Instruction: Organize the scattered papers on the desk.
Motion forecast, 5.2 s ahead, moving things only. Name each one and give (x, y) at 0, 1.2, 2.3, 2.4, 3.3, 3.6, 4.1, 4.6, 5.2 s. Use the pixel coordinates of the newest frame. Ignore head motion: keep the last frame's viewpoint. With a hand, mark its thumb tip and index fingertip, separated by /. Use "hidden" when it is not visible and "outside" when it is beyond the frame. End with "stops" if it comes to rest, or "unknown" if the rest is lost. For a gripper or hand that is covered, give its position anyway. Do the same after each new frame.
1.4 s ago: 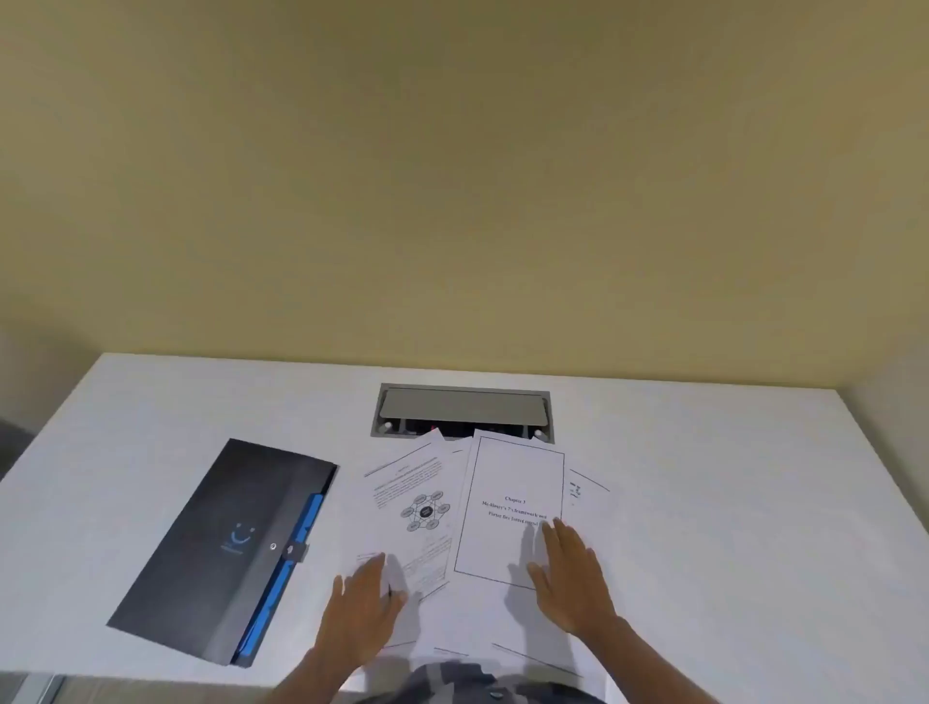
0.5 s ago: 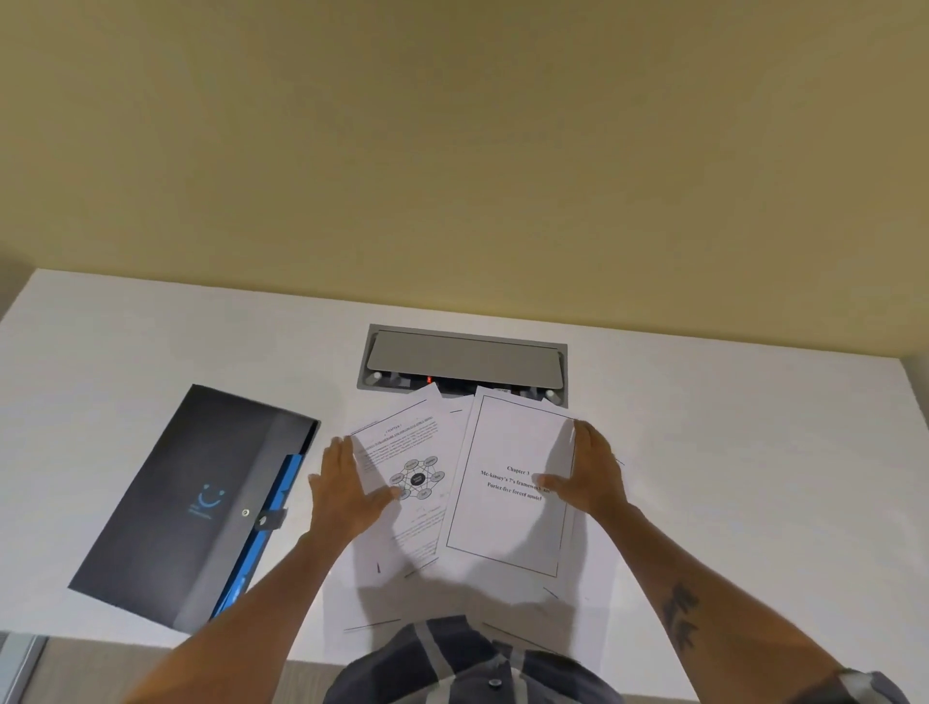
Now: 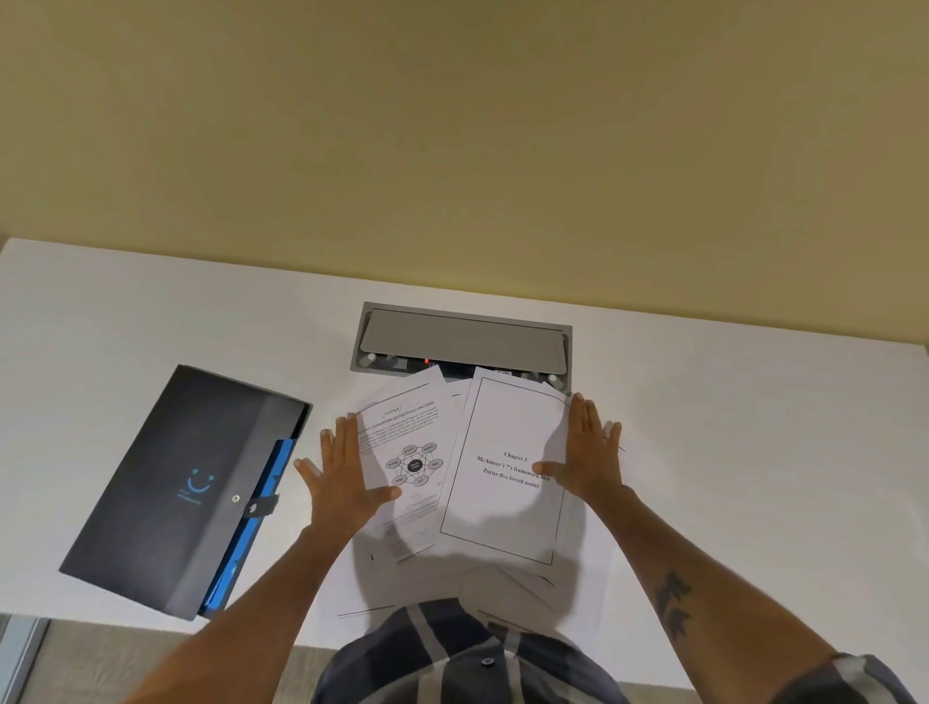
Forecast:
paper stack with chapter title page: (507, 467) (451, 516) (416, 572) (417, 571) (435, 574) (436, 591) (405, 594) (384, 575) (387, 558)
sheet with circular network diagram: (412, 464) (418, 407) hidden hidden hidden hidden hidden hidden hidden
sheet with spinner graphic: (593, 497) (593, 497) (555, 521) (555, 522) (524, 552) hidden hidden hidden hidden
left hand: (411, 480)/(352, 418) (379, 480)/(354, 457) (377, 578)/(357, 562) (376, 578)/(355, 563) (375, 571)/(372, 563) (378, 579)/(371, 585) (359, 602)/(336, 588) (335, 598)/(311, 587) (340, 574)/(330, 542)
right hand: (533, 463)/(581, 396) (480, 487)/(502, 441) (579, 524)/(610, 462) (578, 524)/(600, 472) (506, 554)/(494, 536) (492, 568)/(474, 552) (570, 566)/(620, 489) (584, 568)/(609, 523) (623, 511)/(621, 516)

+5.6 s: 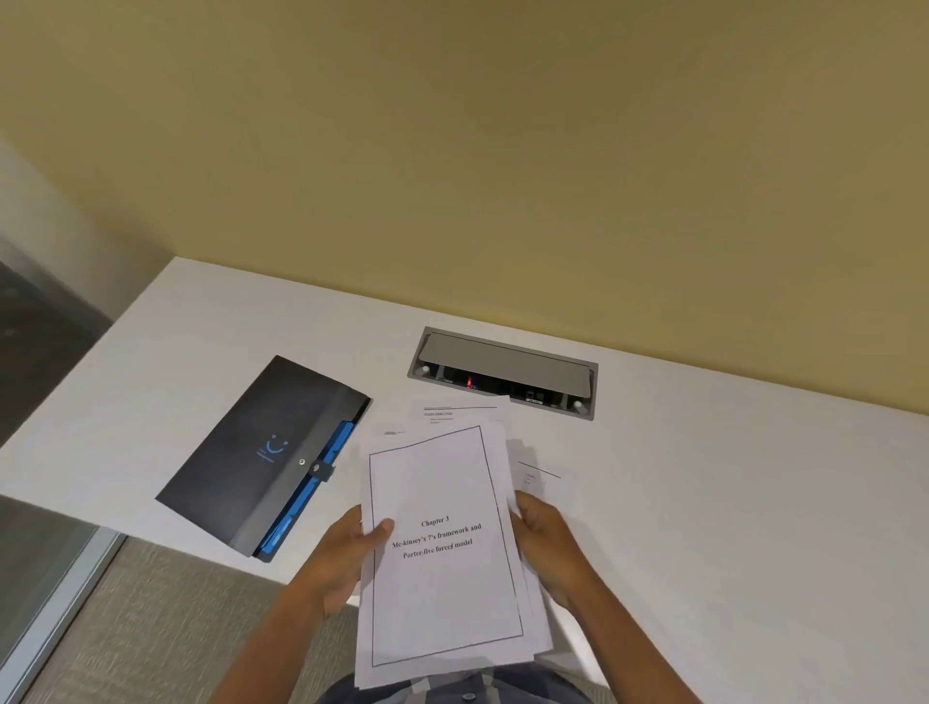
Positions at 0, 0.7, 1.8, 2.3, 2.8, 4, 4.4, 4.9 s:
paper stack with chapter title page: (440, 544) (386, 562) (394, 539) (415, 549) (402, 547) (354, 556) (378, 543) (387, 543)
sheet with printed table: (549, 486) (549, 486) (581, 517) (492, 560) hidden hidden hidden hidden
sheet with headings and lists: (457, 411) (457, 411) (457, 411) (457, 411) (457, 411) (431, 481) (406, 491) hidden
left hand: (393, 525)/(393, 513) (339, 567)/(335, 556) (351, 539)/(348, 522) (367, 542)/(371, 525) (354, 556)/(351, 539) (303, 576)/(302, 564) (329, 555)/(327, 535) (340, 557)/(338, 542)
right hand: (492, 507)/(481, 498) (530, 534)/(562, 470) (638, 490)/(645, 499) (486, 490)/(469, 476) (460, 450)/(448, 468) (497, 488)/(504, 473) (488, 490)/(475, 486) (427, 502)/(415, 501)

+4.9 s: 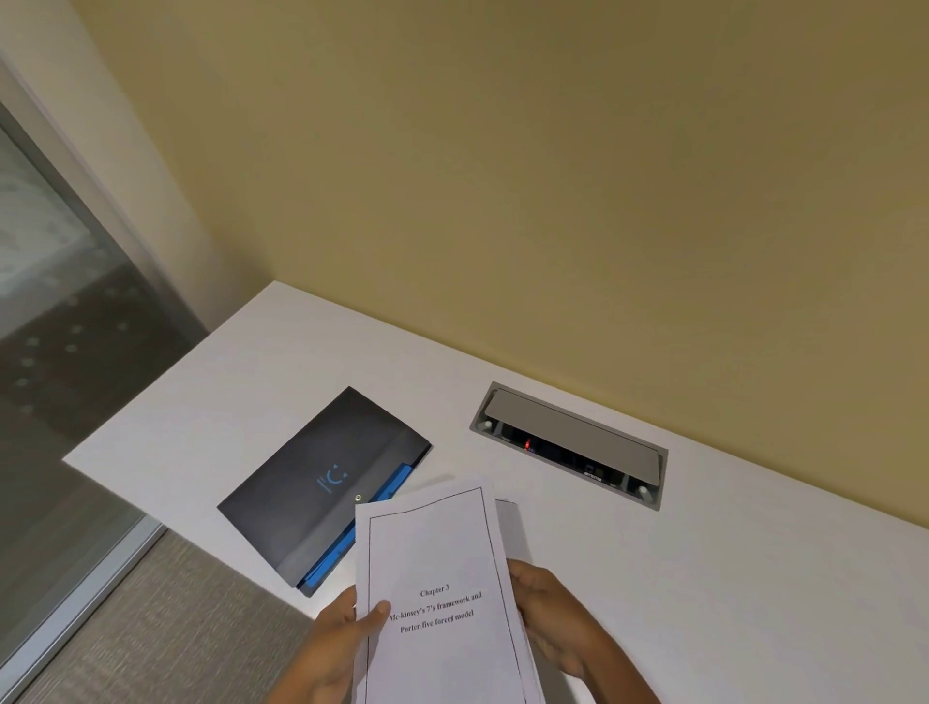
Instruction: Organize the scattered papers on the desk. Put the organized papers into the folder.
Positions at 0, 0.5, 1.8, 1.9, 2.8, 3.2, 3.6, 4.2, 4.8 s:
paper stack with chapter title page: (438, 607) (385, 630) (476, 607) (487, 609) (551, 565) (543, 573) (542, 565) (536, 620) (540, 628)
sheet with petal-shaped graphics: (462, 522) (462, 522) (615, 614) hidden hidden hidden hidden hidden hidden
left hand: (390, 613)/(388, 595) (332, 641)/(323, 621) (423, 598)/(424, 583) (435, 597)/(438, 583) (492, 562)/(484, 524) (486, 574)/(482, 537) (483, 575)/(489, 551) (403, 561)/(397, 541) (348, 543)/(332, 489)
right hand: (487, 572)/(472, 567) (483, 564)/(514, 488) (544, 593)/(535, 583) (548, 595)/(537, 579) (595, 596)/(608, 569) (580, 606)/(592, 584) (574, 601)/(579, 580) (572, 642)/(572, 636) (574, 660)/(572, 649)

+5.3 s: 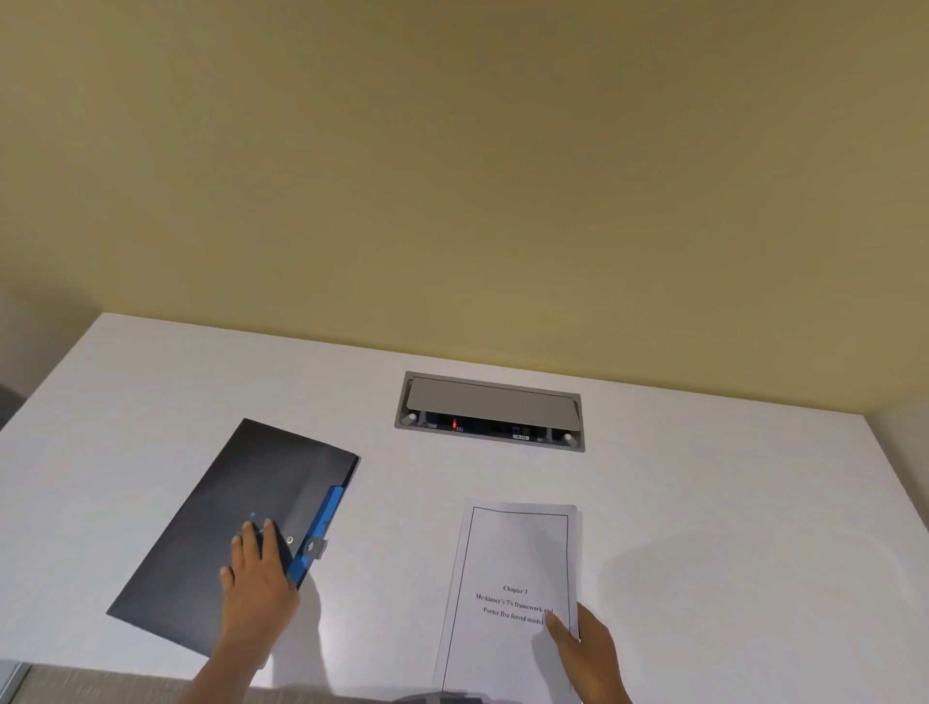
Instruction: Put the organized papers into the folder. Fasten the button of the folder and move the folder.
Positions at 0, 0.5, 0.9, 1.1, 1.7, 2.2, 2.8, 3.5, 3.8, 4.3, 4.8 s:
black folder with blue smiley: (239, 537) (251, 536) (321, 538) (371, 543) (484, 554) (478, 551) (489, 548) (497, 556) (501, 554) (498, 566) (485, 564)
paper stack with chapter title page: (512, 601) (521, 586) (554, 561) (580, 531) (563, 517) (528, 533) (495, 531) (496, 541) (503, 543) (548, 535) hidden
left hand: (288, 580)/(265, 529) (280, 576)/(267, 524) (308, 559)/(310, 507) (346, 548)/(349, 507) (466, 546)/(465, 516) (479, 541)/(473, 514) (472, 550)/(464, 521) (483, 559)/(471, 527) (495, 556)/(486, 525) (550, 571)/(538, 557) (516, 596)/(495, 536)
right hand: (550, 618)/(546, 607) (559, 603)/(555, 595) (597, 570)/(596, 558) (622, 546)/(621, 534) (600, 513)/(599, 524) (541, 517)/(549, 506) (490, 529)/(507, 492) (509, 547)/(515, 528) (519, 558)/(519, 535) (564, 564)/(562, 567) (577, 569)/(574, 577)

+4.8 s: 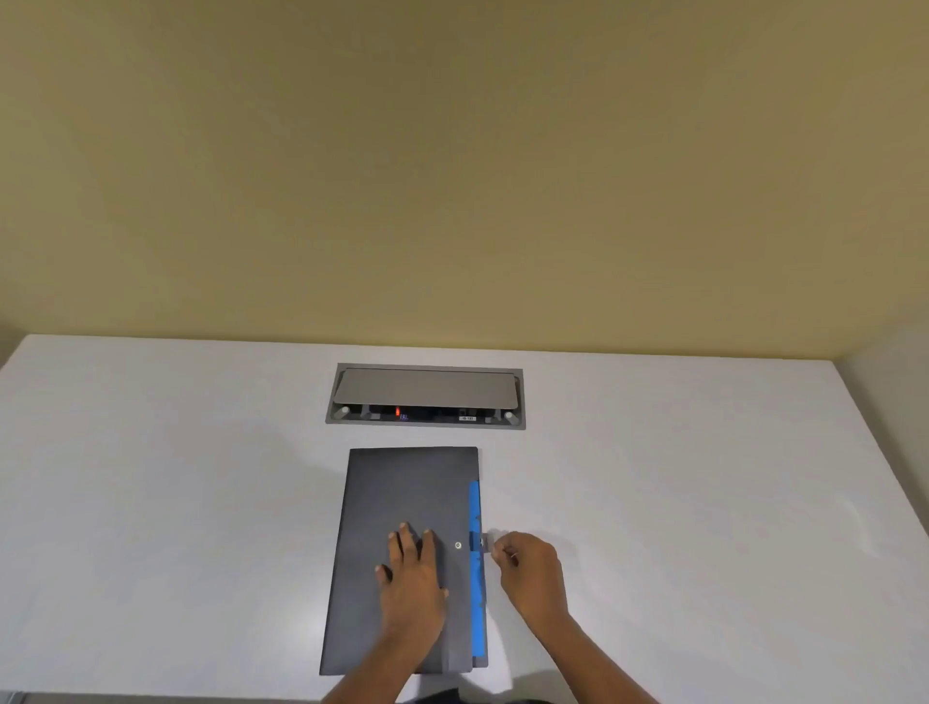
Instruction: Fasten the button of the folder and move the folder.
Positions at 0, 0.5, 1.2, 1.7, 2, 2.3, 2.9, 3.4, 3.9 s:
black folder with blue smiley: (408, 557) (407, 554) (408, 554) (409, 554) (408, 555) (396, 558) (267, 545) (228, 471) (248, 419)
left hand: (446, 585)/(425, 526) (437, 587)/(419, 523) (434, 585)/(419, 521) (346, 565)/(323, 534) (334, 582)/(334, 569) (327, 570)/(334, 567) (173, 561)/(197, 574) (145, 472)/(162, 501) (178, 413)/(197, 427)
right hand: (504, 554)/(501, 563) (459, 545)/(457, 545) (458, 537)/(461, 534) (490, 549)/(498, 542) (487, 566)/(476, 575) (481, 583)/(471, 584) (358, 549)/(351, 556) (304, 486)/(297, 481) (299, 441)/(307, 429)

